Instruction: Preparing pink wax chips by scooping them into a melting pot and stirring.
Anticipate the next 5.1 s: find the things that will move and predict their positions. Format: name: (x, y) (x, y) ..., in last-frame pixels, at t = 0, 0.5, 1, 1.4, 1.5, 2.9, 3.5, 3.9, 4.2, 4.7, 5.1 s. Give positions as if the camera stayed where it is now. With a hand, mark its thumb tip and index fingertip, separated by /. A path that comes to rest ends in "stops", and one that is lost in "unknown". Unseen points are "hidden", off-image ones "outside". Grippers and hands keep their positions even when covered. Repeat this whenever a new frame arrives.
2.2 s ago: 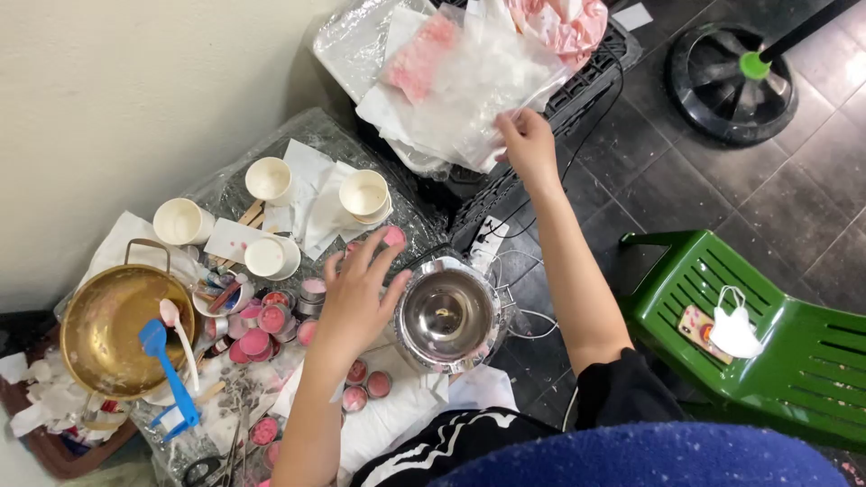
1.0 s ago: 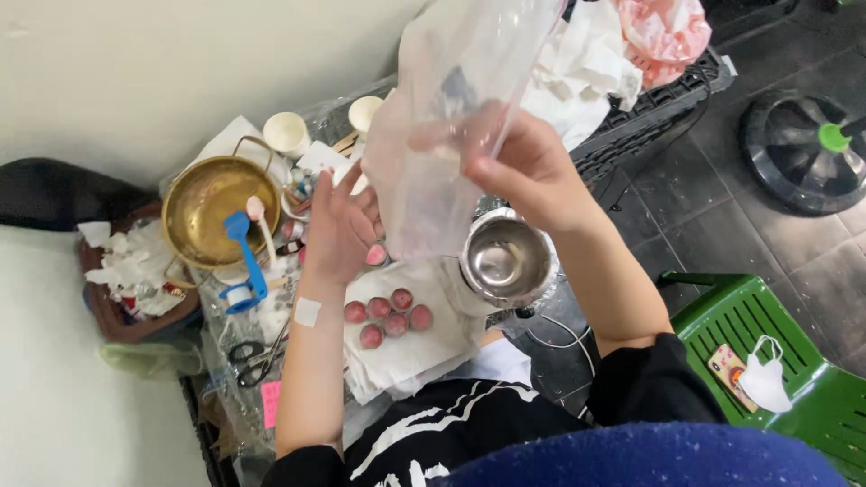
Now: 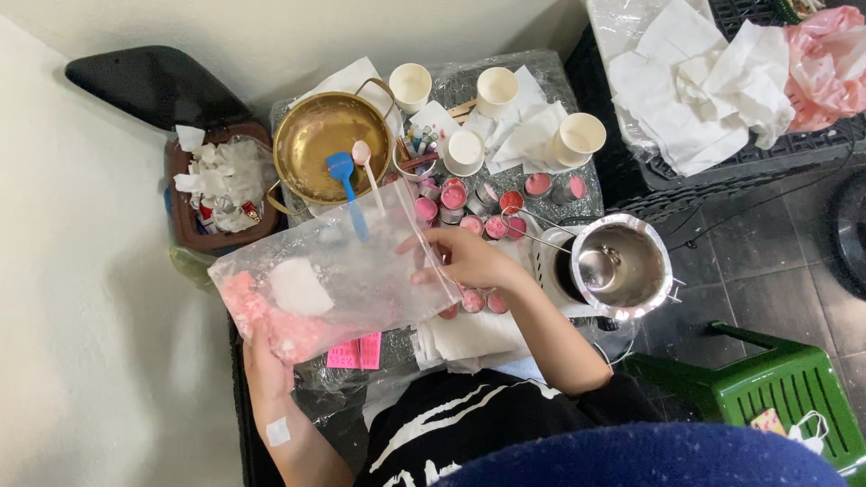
clear zip bag of pink wax chips: (336, 271) (324, 255) (316, 256) (335, 237) (348, 238) (594, 199) (598, 220) (600, 218) (572, 206) (520, 189) (520, 186)
long white plastic spoon, stained pink: (371, 176) (371, 176) (373, 176) (529, 265) (534, 272) (664, 228) (626, 244) (609, 247) (634, 239) (689, 274) (690, 302)
left hand: (258, 323)/(266, 308) (247, 313)/(255, 292) (237, 324)/(250, 303) (250, 299)/(263, 272) (257, 291)/(272, 265) (482, 166)/(492, 141) (496, 179)/(509, 168) (502, 180)/(511, 157) (467, 168)/(479, 148) (424, 161)/(432, 146) (431, 157)/(435, 137)
right hand: (413, 275)/(402, 253) (402, 266)/(403, 213) (388, 206)/(378, 191) (589, 291)/(585, 280) (604, 296)/(597, 288) (698, 251)/(679, 235) (672, 255)/(641, 250) (653, 246)/(632, 244) (689, 247)/(663, 244) (747, 292)/(717, 283) (722, 324)/(705, 309)

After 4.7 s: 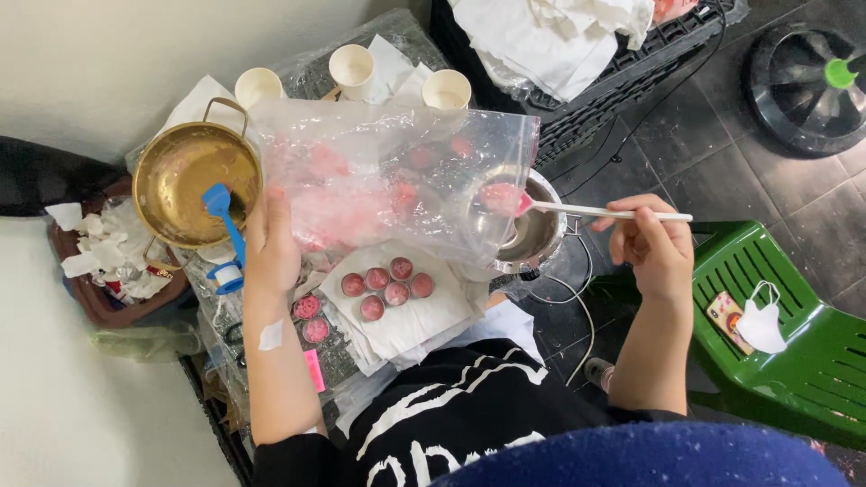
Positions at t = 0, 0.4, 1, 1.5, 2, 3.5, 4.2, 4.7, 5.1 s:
clear zip bag of pink wax chips: (395, 179) (392, 176) (420, 163) (481, 188) (476, 182) (487, 199) (440, 188) (420, 183) (422, 181)
long white plastic spoon, stained pink: (585, 210) (591, 238) (639, 228) (544, 225) (555, 227) (507, 214) (575, 224) (622, 242) (635, 238)
left hand: (274, 188)/(288, 164) (276, 183)/(285, 155) (302, 177)/(312, 151) (351, 186)/(375, 171) (352, 185)/(376, 169) (388, 193)/(397, 156) (321, 183)/(351, 166) (299, 182)/(327, 167) (304, 180)/(333, 170)
right hand: (644, 210)/(616, 209) (629, 249)/(611, 238) (699, 237)/(672, 232) (592, 240)/(575, 233) (602, 228)/(579, 233) (538, 215)/(512, 216) (633, 229)/(609, 228) (681, 252)/(656, 247) (680, 256)/(654, 249)

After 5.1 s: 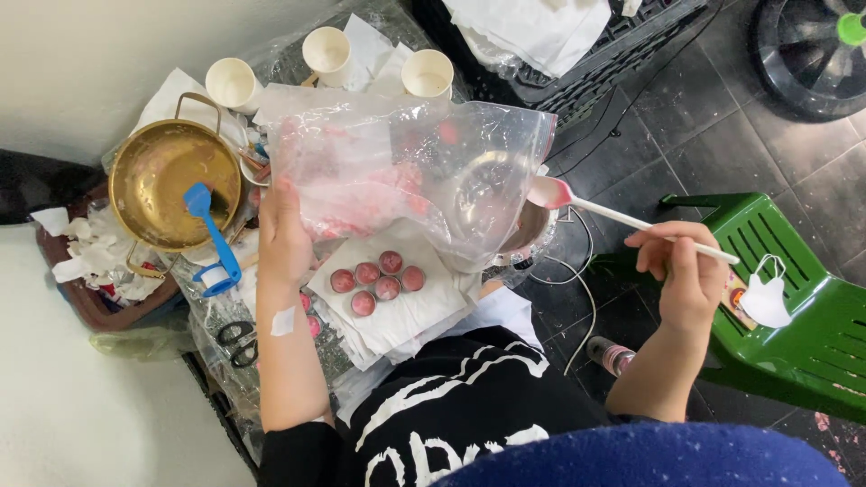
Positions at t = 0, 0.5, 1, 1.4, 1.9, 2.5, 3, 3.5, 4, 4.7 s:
clear zip bag of pink wax chips: (406, 173) (451, 179) (449, 165) (441, 161) (377, 162) (422, 152) (440, 155) (413, 154) (429, 161) (448, 162)
long white plastic spoon, stained pink: (629, 222) (533, 224) (535, 214) (556, 203) (618, 215) (556, 224) (544, 210) (647, 218) (612, 210) (514, 203)
left hand: (281, 180)/(312, 167) (328, 168)/(339, 120) (326, 161)/(355, 133) (319, 165)/(347, 145) (256, 175)/(264, 132) (296, 175)/(317, 143) (327, 198)/(316, 146) (294, 202)/(293, 169) (308, 203)/(318, 175) (336, 178)/(331, 130)
right hand: (677, 239)/(650, 233) (577, 239)/(554, 237) (584, 216)/(564, 225) (615, 204)/(594, 210) (679, 225)/(652, 226) (569, 238)/(568, 234) (543, 229)/(555, 217) (709, 242)/(679, 224) (694, 244)/(668, 224) (563, 207)/(539, 205)

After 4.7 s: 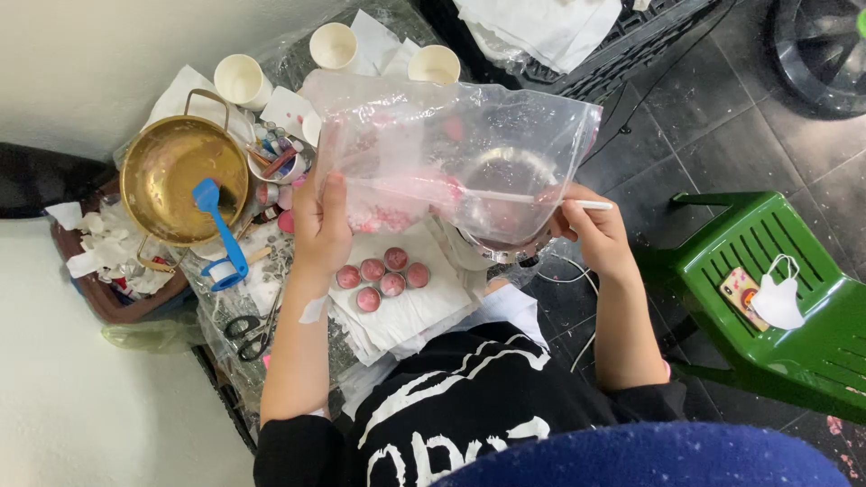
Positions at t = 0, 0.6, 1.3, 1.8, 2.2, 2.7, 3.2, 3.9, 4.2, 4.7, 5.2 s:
clear zip bag of pink wax chips: (451, 157) (435, 156) (399, 156) (396, 154) (402, 157) (434, 164) (437, 160) (392, 155) (387, 145) (417, 133) (423, 137)
long white plastic spoon, stained pink: (518, 199) (558, 188) (618, 208) (607, 220) (621, 211) (517, 203) (531, 209) (621, 204) (590, 215) (528, 208) (535, 207)
left hand: (338, 173)/(334, 126) (313, 177)/(323, 145) (286, 181)/(296, 154) (282, 179)/(289, 145) (287, 180)/(297, 149) (315, 174)/(335, 156) (315, 157)/(318, 114) (273, 174)/(290, 144) (269, 174)/(283, 140) (292, 182)/(306, 151) (355, 210)/(290, 132)
right hand: (568, 203)/(543, 201) (618, 188)/(593, 186) (683, 213)/(655, 208) (643, 243)/(621, 235) (695, 227)/(663, 218) (563, 217)/(545, 212) (586, 205)/(560, 208) (682, 218)/(655, 212) (626, 234)/(604, 226) (529, 220)/(544, 210) (538, 213)/(548, 207)

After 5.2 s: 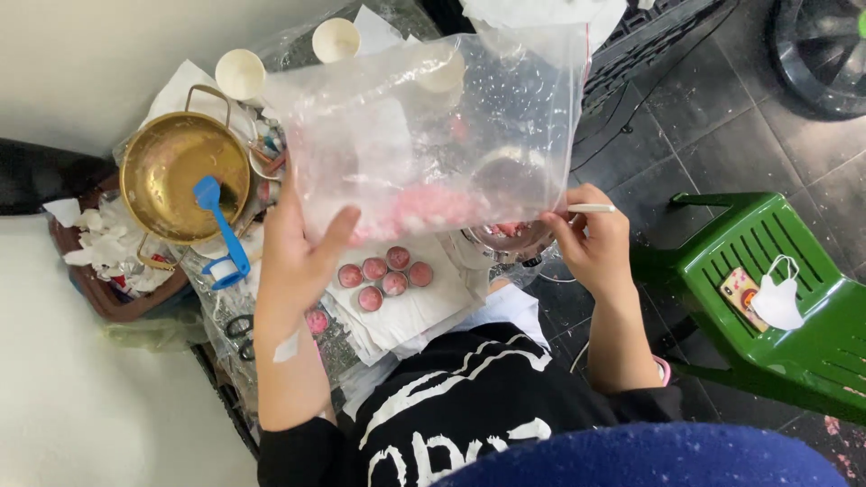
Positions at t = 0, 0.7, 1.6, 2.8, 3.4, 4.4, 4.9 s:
clear zip bag of pink wax chips: (430, 135) (479, 129) (444, 132) (429, 135) (424, 136) (406, 137) (391, 134)
long white plastic spoon, stained pink: (541, 207) (545, 210) (542, 213) (559, 200) (555, 214) (567, 196) (604, 201)
left hand: (361, 209)/(297, 129) (403, 209)/(375, 140) (398, 184)/(398, 166) (379, 177)/(395, 168) (379, 170)/(390, 160) (352, 161)/(365, 145) (340, 161)/(351, 145)
right hand: (544, 213)/(554, 208) (548, 216)/(560, 210) (541, 231)/(553, 219) (613, 231)/(591, 218) (619, 218)/(590, 218) (632, 192)/(605, 196) (670, 201)/(640, 202)

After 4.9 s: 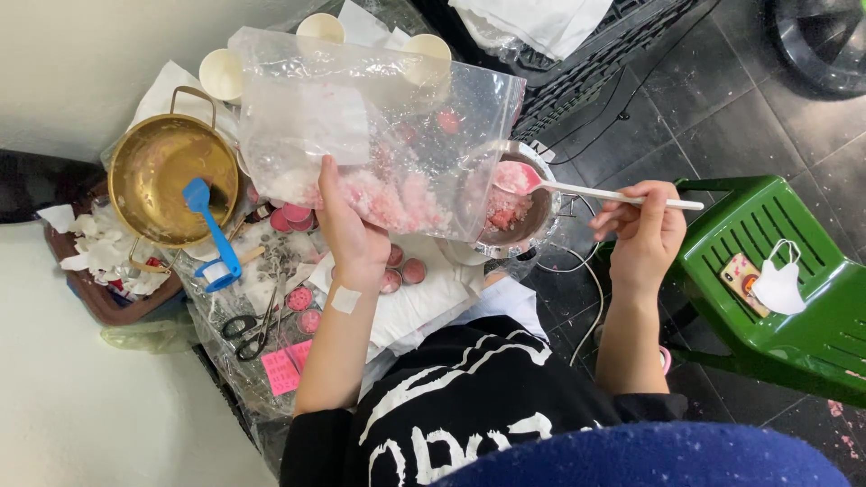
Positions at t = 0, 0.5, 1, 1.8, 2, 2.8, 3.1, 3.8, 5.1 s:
clear zip bag of pink wax chips: (376, 133) (380, 133) (375, 129) (414, 116) (412, 113) (402, 108) (412, 103) (416, 101) (425, 100)
long white plastic spoon, stained pink: (595, 193) (599, 212) (593, 185) (543, 182) (561, 179) (582, 169) (549, 170) (564, 171) (563, 167)
left hand: (324, 162)/(336, 145) (326, 160)/(341, 143) (325, 157)/(350, 139) (356, 136)/(376, 117) (353, 132)/(370, 115) (341, 120)/(355, 107) (356, 119)/(364, 103) (357, 114)/(368, 95) (362, 102)/(388, 114)
right hand: (663, 192)/(632, 193) (646, 230)/(620, 222) (664, 197)/(632, 191) (610, 185)/(581, 187) (626, 176)/(598, 189) (648, 164)/(618, 175) (614, 166)/(585, 171) (629, 167)/(602, 175) (630, 160)/(598, 172)

